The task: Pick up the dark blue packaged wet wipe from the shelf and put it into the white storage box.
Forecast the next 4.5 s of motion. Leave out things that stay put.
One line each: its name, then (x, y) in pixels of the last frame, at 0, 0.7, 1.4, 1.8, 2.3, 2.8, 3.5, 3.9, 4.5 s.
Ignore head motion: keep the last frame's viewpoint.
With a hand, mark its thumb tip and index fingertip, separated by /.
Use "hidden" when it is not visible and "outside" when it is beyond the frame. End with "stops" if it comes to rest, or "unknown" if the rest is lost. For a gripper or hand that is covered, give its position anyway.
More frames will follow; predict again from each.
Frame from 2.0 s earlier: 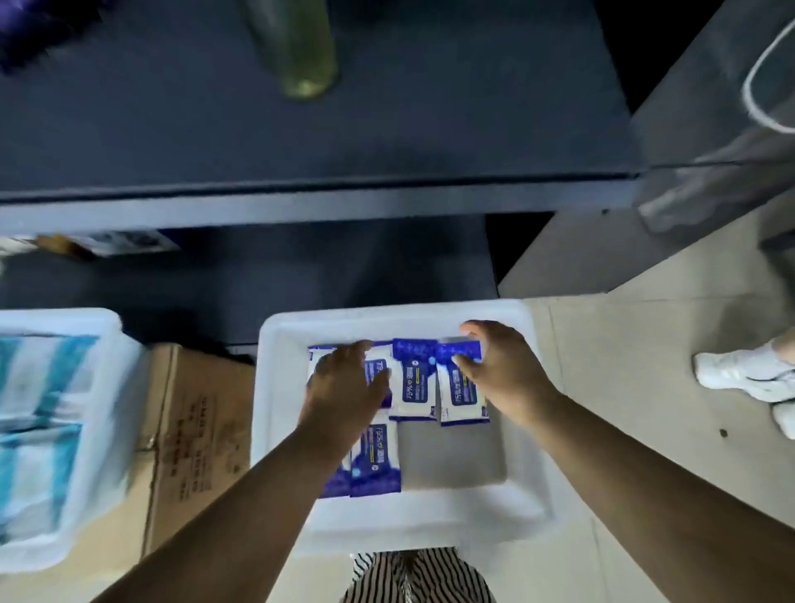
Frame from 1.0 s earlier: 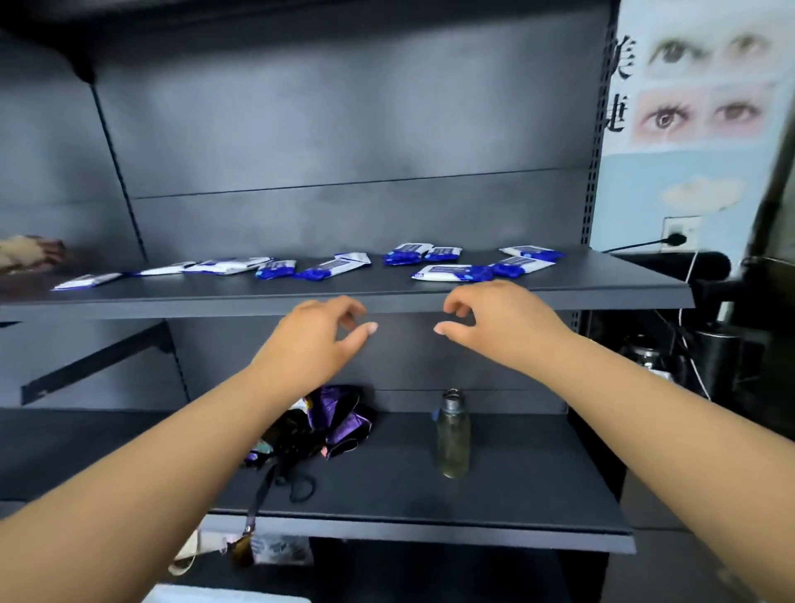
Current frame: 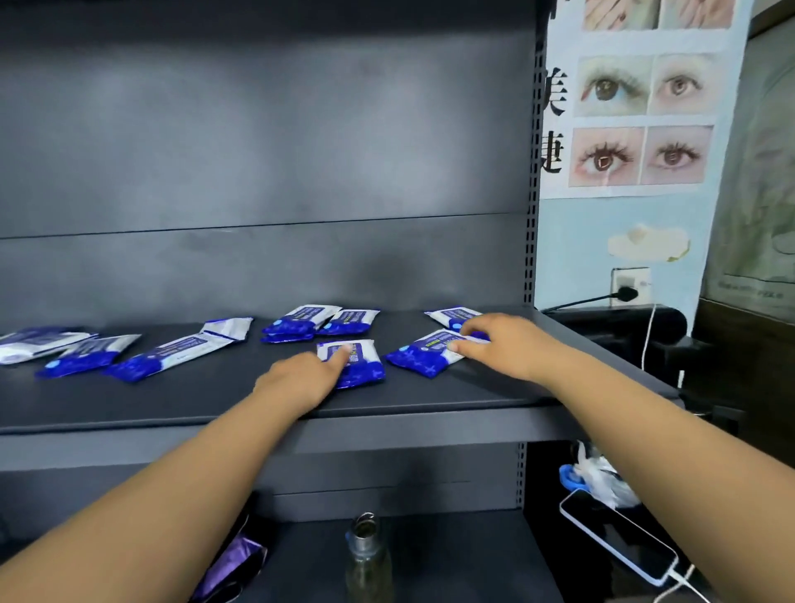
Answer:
dark blue wet wipe pack: (353, 362) (299, 321) (312, 553) outside outside outside outside stops
dark blue wet wipe pack: (432, 352) (444, 363) (468, 583) outside outside outside outside stops
left hand: (345, 341)/(318, 366) (307, 329)/(274, 309) (306, 575)/(312, 563) outside outside outside outside outside (205, 401)/(200, 391)
right hand: (448, 342)/(457, 339) (444, 363)/(465, 365) (477, 590)/(470, 578) outside outside outside outside outside (291, 398)/(302, 385)

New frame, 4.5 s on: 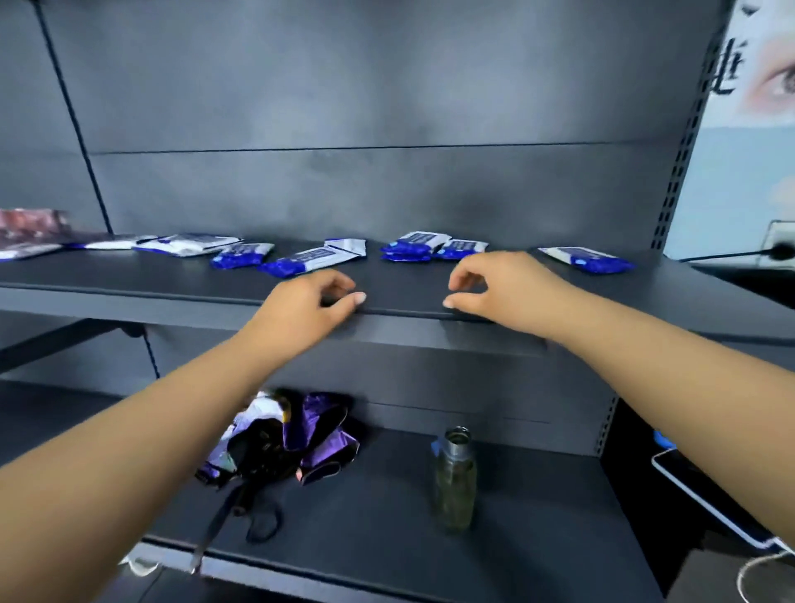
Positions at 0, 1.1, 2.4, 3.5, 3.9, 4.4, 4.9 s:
dark blue wet wipe pack: (416, 242) (329, 232) (452, 185) outside outside outside hidden
dark blue wet wipe pack: (304, 260) hidden (394, 195) outside outside outside hidden
left hand: (362, 293)/(354, 286) (307, 231)/(310, 236) (407, 190)/(398, 184) outside outside outside (398, 492)/(398, 461)
right hand: (440, 298)/(446, 291) (328, 208)/(331, 202) (457, 182)/(454, 180) outside outside outside (469, 503)/(460, 454)

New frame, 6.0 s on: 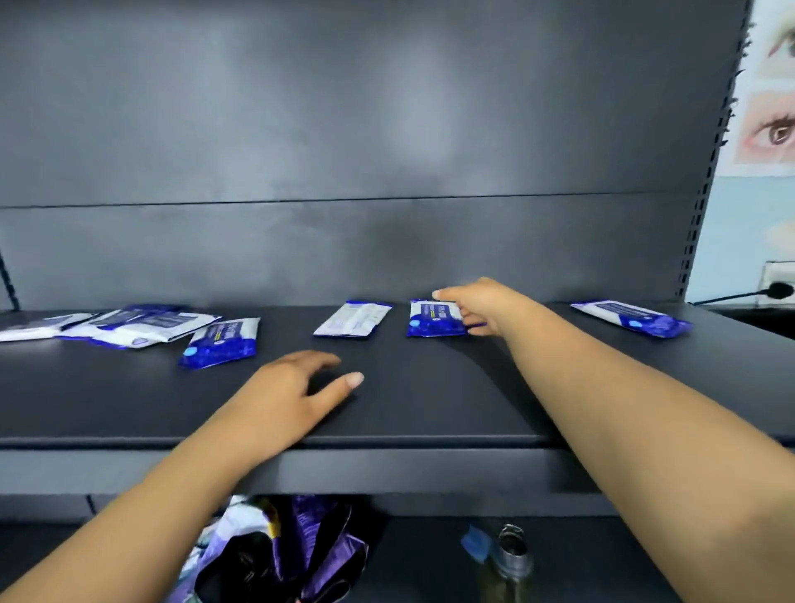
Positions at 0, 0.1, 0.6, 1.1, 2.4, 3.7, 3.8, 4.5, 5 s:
dark blue wet wipe pack: (353, 320) (353, 320) (363, 320) (370, 322) outside outside stops
dark blue wet wipe pack: (436, 318) (434, 318) (452, 317) (469, 289) outside outside stops
left hand: (360, 369)/(347, 344) (360, 370)/(349, 351) (368, 327)/(347, 327) (383, 308)/(372, 271) outside outside outside outside/(668, 413) (643, 368)/(578, 336)
right hand: (429, 294)/(445, 300) (426, 304)/(443, 313) (449, 318)/(453, 317) (468, 288)/(474, 284) outside outside outside outside (729, 328)/(727, 329)

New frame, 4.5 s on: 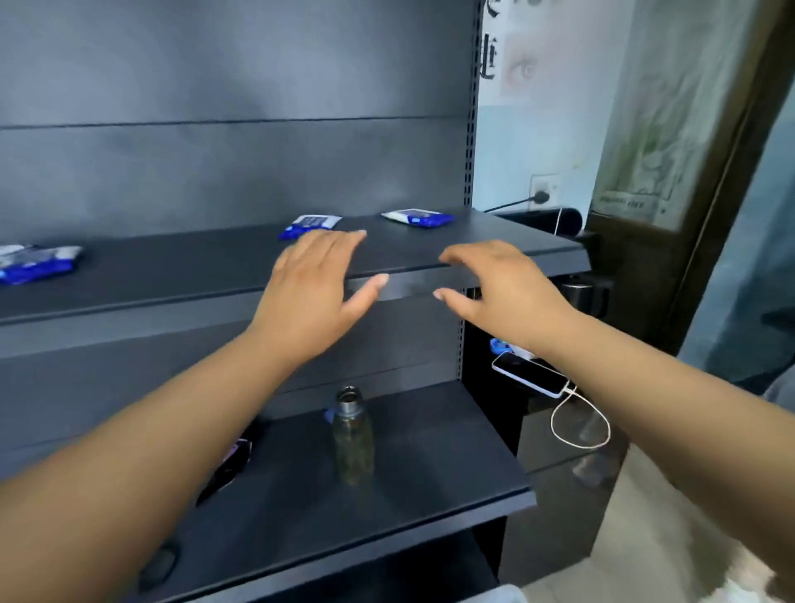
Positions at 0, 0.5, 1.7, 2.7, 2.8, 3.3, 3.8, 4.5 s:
dark blue wet wipe pack: (311, 226) (311, 226) (329, 227) (402, 466) (410, 505) outside outside outside
dark blue wet wipe pack: (417, 218) (418, 215) (412, 224) (495, 408) (497, 462) outside outside outside
left hand: (382, 275)/(353, 243) (373, 232)/(343, 220) (333, 223)/(298, 221) (403, 476)/(396, 458) (410, 518)/(403, 501) outside outside outside
right hand: (436, 287)/(437, 251) (436, 204)/(446, 208) (414, 219)/(436, 210) (494, 437)/(500, 409) (496, 491)/(504, 458) outside outside outside

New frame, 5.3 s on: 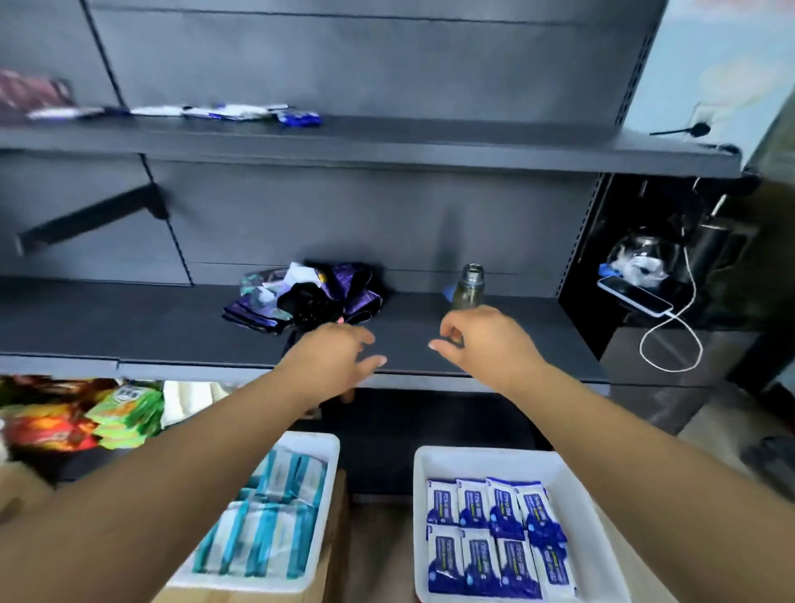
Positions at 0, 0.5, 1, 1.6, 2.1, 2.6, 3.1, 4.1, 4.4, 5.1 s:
dark blue wet wipe pack: (299, 119) (299, 119) (299, 119) (299, 119) (319, 140) (306, 113) (296, 101) (418, 340) (519, 431) (569, 522)
dark blue wet wipe pack: hidden (251, 106) (251, 106) (251, 106) (251, 106) (258, 115) (217, 93) (313, 355) (408, 412) (520, 520)
left hand: (384, 354)/(374, 331) (263, 265)/(252, 263) (147, 135)/(146, 145) (193, 106)/(185, 104) (198, 112)/(182, 107) (247, 82)/(217, 104) (220, 87)/(213, 86) (316, 358)/(315, 348) (412, 414)/(413, 404) (523, 519)/(520, 512)
right hand: (429, 333)/(441, 327) (360, 268)/(378, 262) (240, 147)/(264, 154) (288, 100)/(298, 110) (287, 113)/(316, 116) (293, 90)/(299, 83) (285, 82)/(293, 78) (404, 333)/(413, 322) (517, 421)/(520, 418) (566, 521)/(564, 516)

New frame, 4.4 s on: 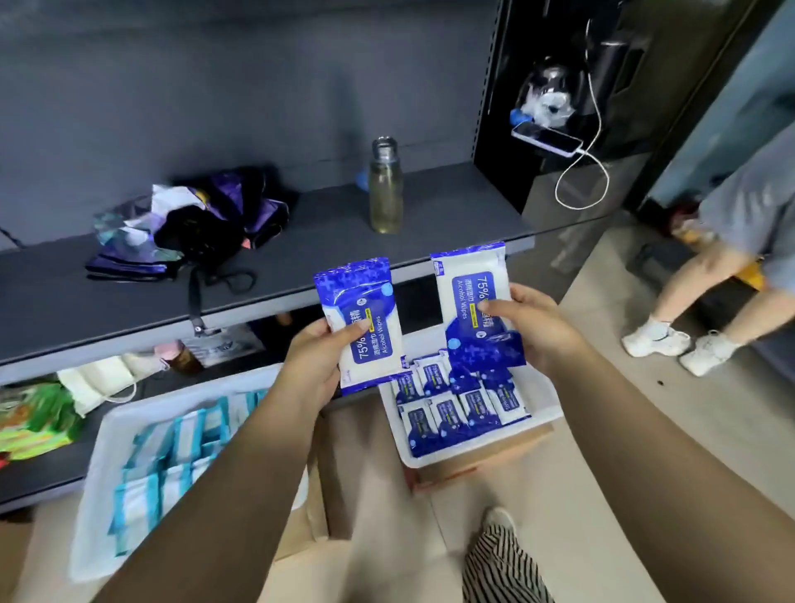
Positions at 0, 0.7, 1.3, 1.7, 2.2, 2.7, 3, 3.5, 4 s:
dark blue wet wipe pack: (478, 308) (518, 364) (507, 396) (512, 394) (512, 394) hidden hidden hidden hidden
dark blue wet wipe pack: (361, 324) (479, 376) (477, 402) (481, 406) (481, 406) hidden hidden hidden hidden
left hand: (367, 326)/(365, 315) (481, 375)/(478, 371) (481, 402)/(465, 404) (468, 349)/(449, 342) (389, 257)/(360, 233) outside outside outside outside
right hand: (476, 300)/(478, 296) (516, 364)/(513, 361) (506, 392)/(510, 391) (501, 336)/(496, 326) (434, 227)/(416, 210) (134, 149)/(132, 98) outside outside outside

